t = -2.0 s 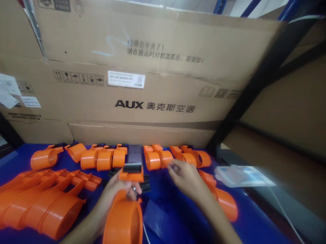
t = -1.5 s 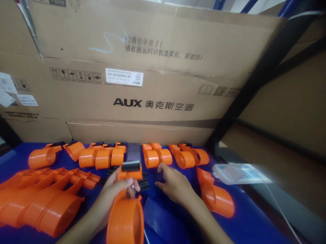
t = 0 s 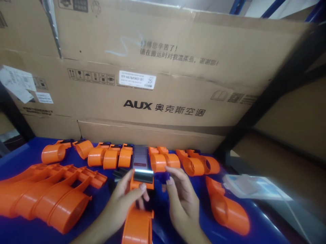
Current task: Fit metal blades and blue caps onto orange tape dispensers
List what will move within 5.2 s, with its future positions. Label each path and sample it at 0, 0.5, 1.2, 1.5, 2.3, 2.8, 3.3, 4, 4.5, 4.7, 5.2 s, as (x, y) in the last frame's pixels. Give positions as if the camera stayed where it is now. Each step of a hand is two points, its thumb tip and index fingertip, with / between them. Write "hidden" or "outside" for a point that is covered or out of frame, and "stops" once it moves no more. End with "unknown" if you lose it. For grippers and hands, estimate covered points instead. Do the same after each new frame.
orange tape dispenser: (139, 216) (139, 212) (140, 216) (139, 217) (135, 218) (136, 225) (142, 226) (151, 227) (143, 218) (150, 216) (153, 199)
small blue cap: (166, 177) (153, 183) (158, 182) (157, 185) (157, 194) (147, 195) (144, 198) (138, 203) (124, 184) (130, 188) (137, 192)
flat blue plastic plate: (166, 226) (166, 226) (166, 226) (166, 226) (166, 226) (166, 226) (166, 226) (173, 216) (159, 191) (163, 187) (161, 184)
left hand: (146, 182)/(148, 176) (144, 178)/(144, 177) (147, 183)/(146, 177) (147, 184)/(146, 177) (151, 194)/(153, 172) (155, 196)/(159, 179) unknown
right hand: (169, 178)/(165, 168) (158, 187)/(157, 185) (159, 189)/(159, 195) (160, 194)/(158, 201) (162, 182)/(154, 167) (153, 189)/(156, 184) (160, 196)/(165, 200) (170, 178)/(178, 188) (168, 179)/(159, 171) (173, 174)/(163, 164) (162, 195)/(159, 174)

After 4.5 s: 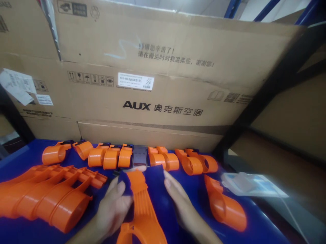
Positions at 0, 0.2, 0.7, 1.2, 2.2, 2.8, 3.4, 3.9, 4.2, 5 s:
orange tape dispenser: (142, 216) (149, 214) (151, 196) (150, 193) (145, 182) (159, 209) (154, 188) (220, 190) (212, 196) (203, 200)
small blue cap: (124, 183) (130, 187) (136, 191) (137, 193) hidden (160, 203) (138, 168) hidden hidden hidden
flat blue plastic plate: (158, 190) (162, 185) (160, 182) (160, 183) (154, 196) hidden hidden hidden hidden hidden
left hand: (126, 181)/(138, 167) (132, 185)/(137, 168) (143, 192)/(135, 162) (143, 197)/(136, 163) (139, 190)/(134, 178) (141, 215)/(144, 168) (131, 169)/(130, 175) (134, 172)/(138, 172) stops
right hand: (166, 178)/(158, 171) (171, 173)/(162, 164) (161, 193)/(158, 173) (159, 196)/(158, 169) (151, 202)/(156, 177) (171, 198)/(153, 178) (167, 224)/(166, 178) (216, 185)/(219, 180) (205, 190)/(214, 188) unknown

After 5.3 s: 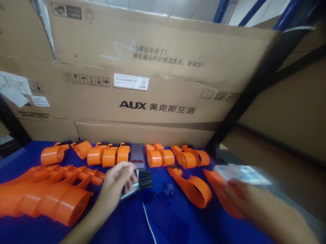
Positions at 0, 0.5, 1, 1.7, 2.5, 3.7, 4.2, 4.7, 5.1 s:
orange tape dispenser: hidden (149, 182) (122, 185) (127, 192) (137, 198) (144, 201) (115, 195) (121, 199) (141, 203)
serrated metal blade: hidden hidden hidden (146, 165) (154, 159) (141, 160) (127, 152) (132, 155) (140, 163)
black plastic roller: hidden hidden hidden hidden hidden hidden hidden (145, 183) (155, 162)
left hand: (132, 166)/(136, 168) (134, 165)/(136, 158) (119, 156)/(122, 169) (127, 158)/(131, 174) (135, 166)/(137, 177) (137, 169)/(142, 172) (120, 158)/(125, 174) (126, 160)/(125, 172) (141, 172)/(144, 172)

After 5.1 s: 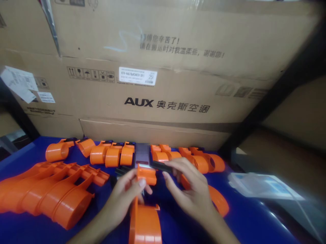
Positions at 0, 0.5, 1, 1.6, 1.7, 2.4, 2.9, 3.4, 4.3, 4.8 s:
orange tape dispenser: (145, 212) (148, 214) (128, 210) (133, 212) (133, 212) (136, 211) (137, 211) (139, 213) (138, 215) (136, 219)
small blue cap: hidden hidden hidden hidden hidden (161, 176) (159, 170) (153, 182) (157, 179) (150, 191)
serrated metal blade: (145, 166) (147, 169) (138, 161) (137, 162) (136, 161) (138, 162) (139, 164) (141, 166) (143, 169) hidden
black plastic roller: (162, 167) (151, 175) (138, 166) (137, 167) (136, 166) (138, 168) (139, 170) (141, 172) (142, 175) hidden
left hand: (145, 176)/(149, 176) (149, 183)/(151, 175) (138, 173)/(144, 181) (142, 175)/(141, 173) (142, 175)/(141, 173) (143, 176)/(142, 171) (143, 175)/(144, 171) (144, 176)/(145, 172) (145, 178)/(149, 170) (152, 192)/(156, 172)
right hand: (168, 172)/(165, 165) (160, 178)/(155, 171) (161, 174)/(160, 176) (154, 197)/(154, 197) (153, 198)/(154, 198) (159, 176)/(156, 165) (160, 169)/(155, 178) (156, 182)/(157, 186) (164, 178)/(161, 178) (154, 183)/(155, 178)

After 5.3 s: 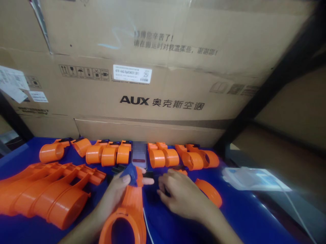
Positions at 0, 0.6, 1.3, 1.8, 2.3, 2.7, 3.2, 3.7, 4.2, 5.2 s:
orange tape dispenser: (127, 213) (128, 214) (137, 218) (140, 207) (153, 192) (153, 191) (145, 191) (143, 178) (140, 179) (137, 179)
small blue cap: (130, 174) (130, 176) (136, 183) (131, 173) (134, 176) (135, 178) (134, 199) hidden hidden hidden
flat blue plastic plate: (166, 216) (165, 211) (159, 193) (151, 179) (158, 173) (158, 174) (160, 185) (153, 190) (151, 192) hidden
left hand: (131, 174)/(144, 172) (131, 174)/(143, 167) (138, 184)/(145, 170) (133, 173)/(140, 161) (138, 178)/(137, 162) (140, 181)/(136, 159) (140, 201)/(134, 163) (141, 182)/(138, 170) (139, 182)/(134, 172) (120, 158)/(125, 162)
right hand: (161, 188)/(165, 193) (168, 189)/(165, 190) (164, 164)/(171, 174) (154, 166)/(150, 164) (156, 178)/(154, 164) (156, 176)/(153, 163) (155, 203)/(153, 166) (149, 199)/(147, 170) (147, 201)/(145, 171) (151, 203)/(148, 166)

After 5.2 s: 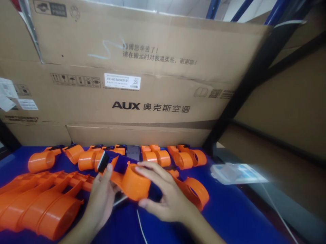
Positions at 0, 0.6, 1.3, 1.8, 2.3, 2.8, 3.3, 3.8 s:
orange tape dispenser: (128, 180) hidden (204, 196) (210, 196) stops
orange tape dispenser: (181, 159) (181, 159) (181, 159) (181, 159) (181, 159) (181, 159) (172, 155) (129, 159)
black plastic roller: (103, 163) (145, 160) hidden hidden hidden hidden hidden hidden
left hand: (113, 162)/(118, 166) (113, 165)/(130, 168) (112, 167)/(127, 172) (129, 175)/(133, 177) (142, 189)/(143, 195) (140, 187)/(142, 194) (139, 187)/(141, 195) (127, 170)/(130, 163)
right hand: (142, 202)/(139, 168) (203, 186)/(196, 171) unknown

